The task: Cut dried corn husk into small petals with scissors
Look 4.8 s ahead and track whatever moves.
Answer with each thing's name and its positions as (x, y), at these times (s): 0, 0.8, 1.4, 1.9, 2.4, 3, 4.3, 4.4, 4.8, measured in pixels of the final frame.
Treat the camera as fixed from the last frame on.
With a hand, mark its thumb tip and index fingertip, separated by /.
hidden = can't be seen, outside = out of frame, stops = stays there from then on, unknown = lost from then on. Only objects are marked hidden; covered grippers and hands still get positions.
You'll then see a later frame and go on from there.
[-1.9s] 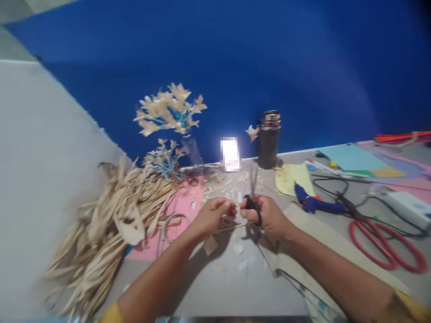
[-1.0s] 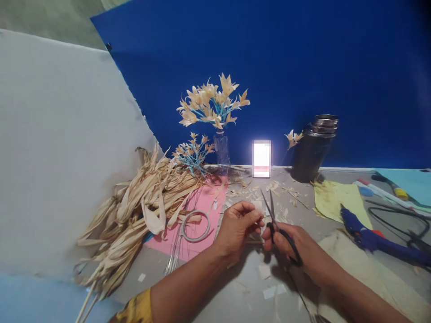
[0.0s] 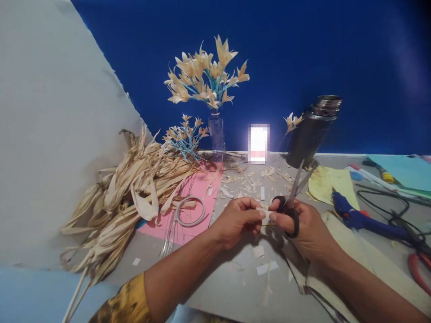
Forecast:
black-handled scissors: (290, 204) (263, 220) (263, 221) (263, 220) (263, 215) (262, 214) (263, 216) (263, 216) (272, 207)
small corn husk petal piece: (265, 215) (248, 199) (246, 198) (246, 197) (252, 198) (252, 199) (250, 199) (250, 199) (254, 197)
left hand: (270, 215)/(260, 216) (249, 195)/(242, 197) (249, 194)/(242, 197) (249, 193)/(241, 196) (252, 196)/(242, 195) (258, 202)/(250, 203) (254, 202)/(245, 202) (254, 202)/(244, 203) (259, 202)/(253, 203)
right hand: (267, 214)/(271, 210) (259, 233)/(264, 246) (255, 234)/(273, 251) (256, 233)/(280, 253) (258, 222)/(262, 243) (258, 224)/(262, 243) (251, 229)/(270, 246) (252, 230)/(271, 246) (257, 218)/(268, 230)

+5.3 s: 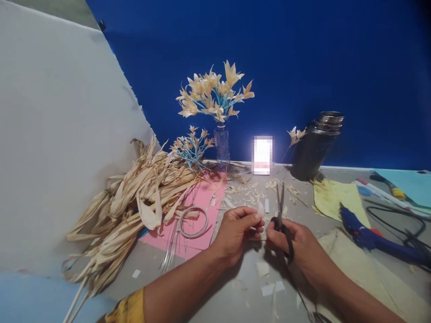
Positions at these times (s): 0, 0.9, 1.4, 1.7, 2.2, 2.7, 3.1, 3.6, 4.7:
black-handled scissors: (280, 220) (287, 219) (285, 218) (267, 236) (267, 236) (293, 217) (293, 216) (267, 231) (271, 229)
small corn husk petal piece: (261, 211) (271, 232) (266, 229) (252, 209) (251, 211) (269, 226) (272, 234) (258, 210) (263, 224)
left hand: (265, 216)/(258, 220) (275, 230)/(268, 233) (268, 221)/(259, 223) (253, 206)/(246, 210) (253, 206)/(246, 210) (269, 224)/(261, 224) (274, 237)/(268, 238) (263, 215)/(254, 214) (263, 217)/(255, 218)
right hand: (263, 231)/(270, 240) (269, 237)/(275, 234) (265, 236)/(273, 237) (254, 248)/(269, 264) (255, 248)/(273, 265) (268, 227)/(274, 223) (271, 236)/(277, 230) (261, 237)/(262, 259) (258, 239)/(272, 256)

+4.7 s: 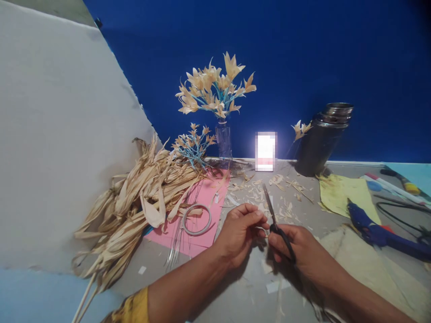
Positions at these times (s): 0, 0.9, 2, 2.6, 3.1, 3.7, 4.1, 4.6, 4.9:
black-handled scissors: (275, 226) (302, 212) (282, 229) (331, 193) (313, 197) (310, 197) (307, 199) (294, 208) (285, 220)
small corn husk petal piece: (267, 222) (274, 227) (273, 180) hidden hidden hidden hidden hidden hidden
flat square of corn husk: (235, 252) (235, 252) (235, 252) (235, 252) (235, 252) (235, 252) (235, 252) (239, 257) (263, 244)
left hand: (267, 214)/(259, 215) (274, 222)/(266, 225) (275, 183)/(272, 182) (247, 193)/(245, 205) (240, 224)/(239, 232) (267, 257)/(272, 261) (238, 219)/(238, 224) (236, 257)/(232, 255) (258, 239)/(257, 238)
right hand: (262, 237)/(276, 253) (277, 224)/(283, 220) (274, 241)/(274, 239) (303, 197)/(306, 202) (292, 205)/(296, 208) (290, 205)/(295, 209) (288, 208)/(293, 211) (281, 216)/(286, 220) (273, 232)/(277, 231)

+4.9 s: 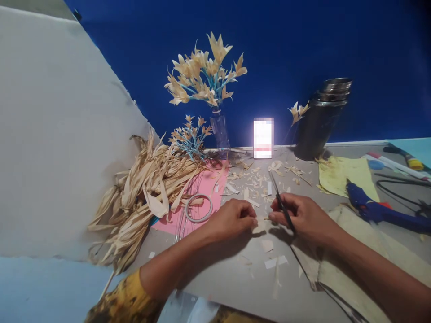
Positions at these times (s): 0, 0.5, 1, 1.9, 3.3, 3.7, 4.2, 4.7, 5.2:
black-handled scissors: (281, 203) (283, 196) (295, 189) (290, 192) (295, 192) (290, 190) (293, 189) stops
small folded corn husk piece: hidden hidden (274, 206) (275, 205) (276, 214) (276, 214) (273, 211) (274, 208) (273, 207)
left hand: (255, 221)/(254, 221) (243, 194)/(242, 200) (281, 206)/(270, 207) (282, 211)/(270, 212) (278, 212)/(271, 216) (279, 213)/(271, 217) (274, 208)/(268, 212) stops
right hand: (269, 214)/(274, 213) (273, 207)/(277, 208) (274, 205)/(279, 198) (273, 212)/(278, 205) (275, 213)/(276, 207) (274, 211)/(275, 208) (275, 211)/(275, 204) (269, 212)/(274, 204) (271, 209)/(276, 203)

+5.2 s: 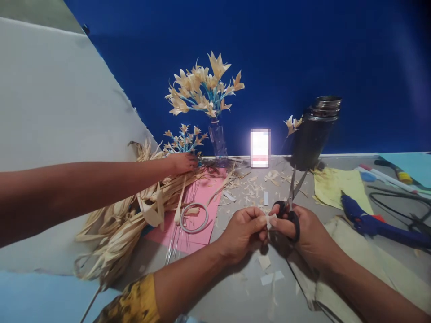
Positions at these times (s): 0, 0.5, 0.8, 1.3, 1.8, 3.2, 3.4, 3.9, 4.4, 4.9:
small folded corn husk piece: (269, 220) (268, 220) (267, 223) (271, 221) (270, 230) (270, 221) (269, 222) (271, 224) (271, 223) (271, 231)
left hand: (269, 218)/(263, 223) (276, 226)/(266, 225) (274, 231)/(266, 230) (270, 223)/(267, 228) (276, 230)/(267, 233) (266, 219)/(262, 225) (265, 217)/(263, 227) (274, 238)/(264, 234) (267, 230)/(263, 231) (275, 234)/(267, 233)
right hand: (267, 222)/(272, 215) (265, 226)/(272, 217) (268, 223)/(272, 220) (271, 222)/(273, 219) (269, 227)/(271, 223) (271, 216)/(271, 216) (268, 220)/(270, 219) (271, 222)/(273, 221) (272, 221)/(273, 219) (269, 231)/(272, 223)

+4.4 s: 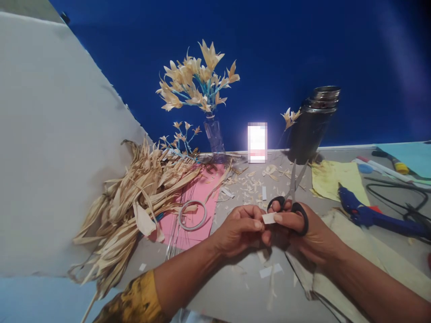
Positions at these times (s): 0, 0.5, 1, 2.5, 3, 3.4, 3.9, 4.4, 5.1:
black-handled scissors: (290, 197) (282, 201) (284, 202) (294, 191) (288, 197) (267, 221) (266, 224) (267, 227) (273, 209)
small folded corn husk piece: (269, 218) (269, 226) (270, 229) (269, 212) (265, 210) (245, 202) (245, 206) (244, 207) (246, 202)
left hand: (265, 226)/(261, 226) (273, 229)/(265, 228) (274, 230)/(266, 229) (266, 214)/(261, 218) (263, 210)/(258, 212) (244, 203)/(241, 204) (242, 205)/(239, 206) (240, 206)/(238, 204) (246, 197)/(240, 198)
right hand: (270, 216)/(271, 214) (267, 226)/(270, 218) (266, 226)/(268, 217) (274, 205)/(274, 201) (266, 210)/(271, 206) (270, 237)/(268, 248) (261, 246)/(277, 255) (265, 248)/(287, 257) (259, 221)/(275, 236)

